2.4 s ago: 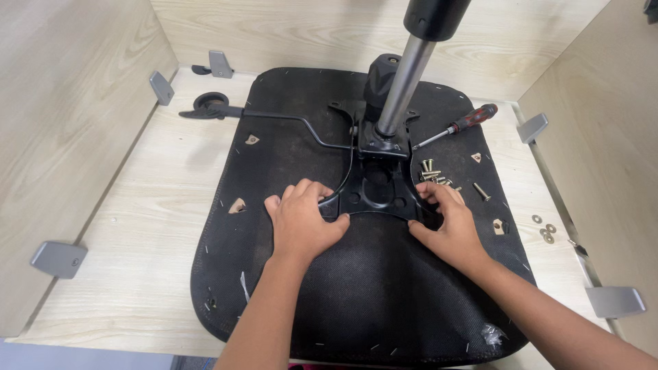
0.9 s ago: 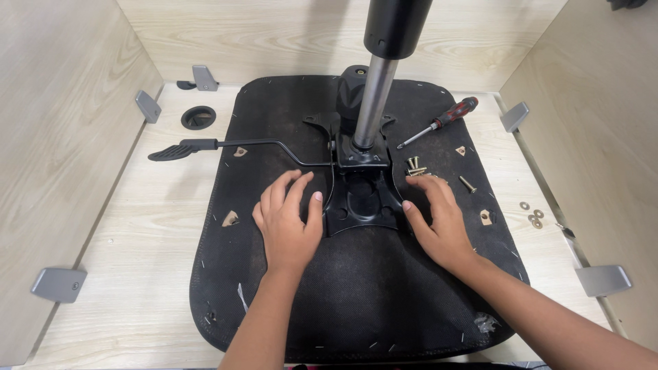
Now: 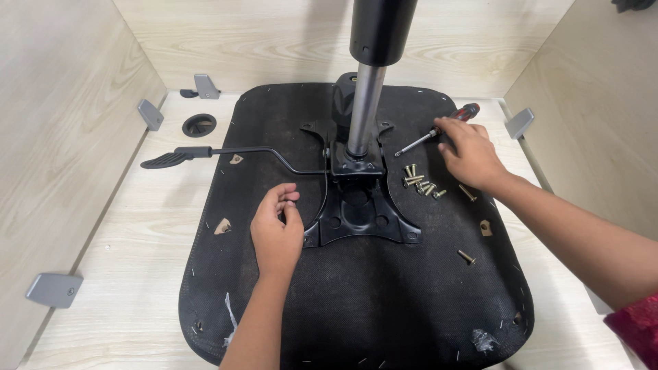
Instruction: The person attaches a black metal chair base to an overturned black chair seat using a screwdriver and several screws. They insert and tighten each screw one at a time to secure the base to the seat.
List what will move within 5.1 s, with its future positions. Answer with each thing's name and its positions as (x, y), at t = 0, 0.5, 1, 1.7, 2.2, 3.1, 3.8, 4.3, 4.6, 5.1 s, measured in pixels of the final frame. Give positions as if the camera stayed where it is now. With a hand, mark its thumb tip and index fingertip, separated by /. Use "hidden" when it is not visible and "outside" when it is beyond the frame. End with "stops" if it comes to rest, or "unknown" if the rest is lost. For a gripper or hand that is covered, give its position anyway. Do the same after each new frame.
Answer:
red and black screwdriver: (442, 126) (442, 126) (442, 126) (442, 126) (443, 128) (467, 148) (385, 191) (397, 197) (398, 195) (402, 193)
brass screw: (408, 171) (407, 171) (413, 168) (368, 177) (309, 196) (295, 209) (285, 223) (281, 224) (281, 221) (281, 217)
black metal chair base with gas cylinder: (356, 164) (356, 164) (356, 164) (356, 164) (356, 164) (356, 164) (342, 169) stops
left hand: (290, 205)/(292, 187) (290, 206)/(294, 189) (341, 186)/(338, 173) (368, 188)/(369, 166) (310, 200)/(316, 183) (317, 236)/(311, 216) (306, 248)/(302, 227) (296, 240)/(298, 231) (299, 232)/(299, 233) (296, 229)/(297, 233)
right hand: (439, 146)/(434, 118) (406, 174)/(405, 167) (413, 164)/(409, 155) (403, 159)/(396, 161) (421, 150)/(413, 136) (470, 161)/(492, 142) (382, 225)/(375, 170) (375, 203)/(386, 192) (379, 195)/(397, 183) (391, 206)/(403, 185)

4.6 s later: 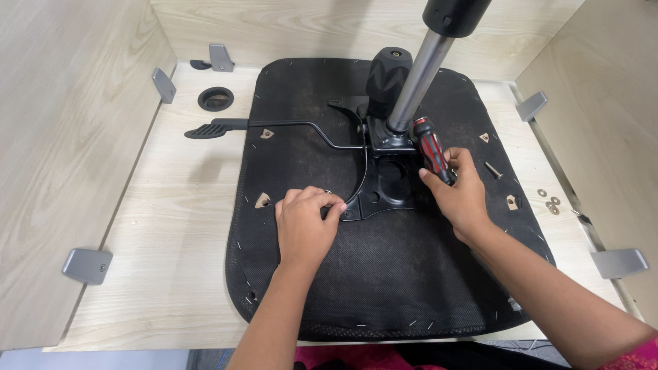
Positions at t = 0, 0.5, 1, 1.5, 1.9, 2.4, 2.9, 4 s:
red and black screwdriver: (439, 168) (440, 166) (445, 163) (437, 165) (418, 169) (411, 170) (405, 157) (398, 142)
brass screw: (328, 192) (328, 189) (328, 183) (340, 201) (347, 208) stops
left hand: (342, 204)/(340, 205) (340, 201)/(339, 205) (331, 195)/(341, 189) (342, 203)/(344, 194) (347, 209)/(350, 205) (347, 213)/(350, 203) (348, 213)/(349, 207) (347, 212)/(345, 208)
right hand: (419, 169)/(437, 156) (427, 179)/(440, 159) (433, 166)/(448, 161) (423, 170)/(435, 155) (409, 178)/(420, 162) (403, 180)/(407, 155) (398, 160)/(397, 137) (403, 134)/(413, 98)

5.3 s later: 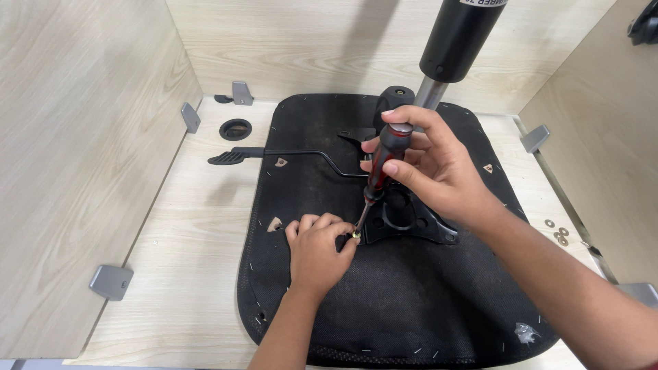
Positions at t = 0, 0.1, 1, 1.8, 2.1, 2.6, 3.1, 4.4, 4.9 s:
red and black screwdriver: (381, 170) (380, 169) (369, 173) (358, 179) (373, 166) (370, 170) (374, 171) (371, 169) (377, 167)
left hand: (354, 241)/(352, 234) (353, 239)/(352, 233) (354, 239)/(356, 231) (356, 238)/(355, 231) (359, 241)/(358, 230) (357, 238)/(356, 230) (357, 236)/(356, 222) (378, 182)/(369, 167) (375, 183)/(371, 169)
right hand: (389, 167)/(386, 119) (378, 175)/(380, 120) (360, 186)/(356, 131) (356, 181)/(343, 129) (353, 157)/(371, 118) (370, 168)/(361, 113) (349, 184)/(372, 142) (369, 176)/(357, 150) (368, 176)/(358, 143)

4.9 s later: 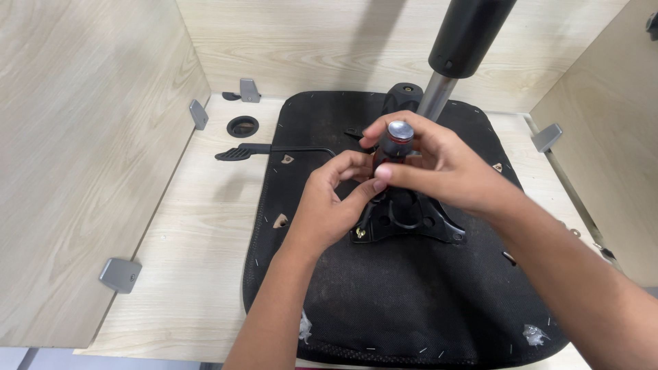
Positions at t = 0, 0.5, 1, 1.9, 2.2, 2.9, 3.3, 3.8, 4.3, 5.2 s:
left hand: (384, 181)/(380, 167) (388, 183)/(375, 159) (388, 188)/(377, 160) (390, 184)/(386, 157) (396, 191)/(382, 158) (396, 186)/(389, 165) (391, 192)/(383, 159) (381, 179)/(382, 159) (387, 180)/(379, 165) (387, 187)/(381, 166)
right hand: (378, 174)/(368, 140) (369, 176)/(388, 152) (370, 172)/(391, 142) (383, 173)/(364, 139) (372, 181)/(386, 146) (380, 179)/(382, 150) (381, 180)/(383, 145) (386, 170)/(368, 142) (384, 172)/(378, 137) (382, 179)/(382, 151)

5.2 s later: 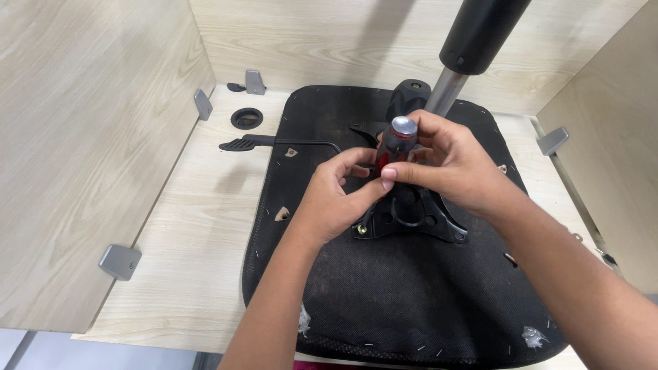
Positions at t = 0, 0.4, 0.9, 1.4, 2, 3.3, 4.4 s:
left hand: (391, 182)/(386, 161) (391, 173)/(387, 152) (398, 179)/(393, 158) (405, 185)/(398, 163) (394, 188)/(383, 156) stops
right hand: (386, 173)/(387, 146) (393, 169)/(379, 136) (387, 173)/(388, 144) (387, 173)/(392, 147) (386, 176)/(395, 152) (382, 179)/(397, 148) (387, 174)/(374, 142)

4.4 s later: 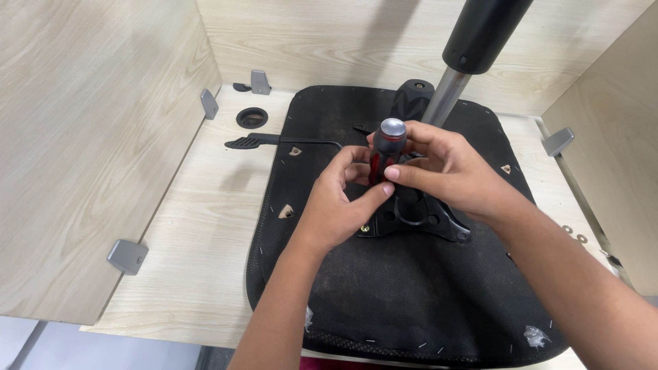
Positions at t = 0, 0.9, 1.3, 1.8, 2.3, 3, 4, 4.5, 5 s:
left hand: (395, 187)/(381, 157) (399, 186)/(386, 165) (399, 184)/(389, 162) (395, 178)/(383, 160) (401, 186)/(393, 166) (397, 183)/(386, 160) (392, 177)/(382, 158) (392, 178)/(379, 157) (390, 186)/(381, 163)
right hand: (389, 172)/(376, 141) (378, 179)/(392, 156) (388, 171)/(374, 143) (377, 173)/(388, 145) (377, 180)/(395, 158) (380, 180)/(396, 156) (385, 176)/(373, 146) (384, 178)/(373, 144) (376, 185)/(381, 158)

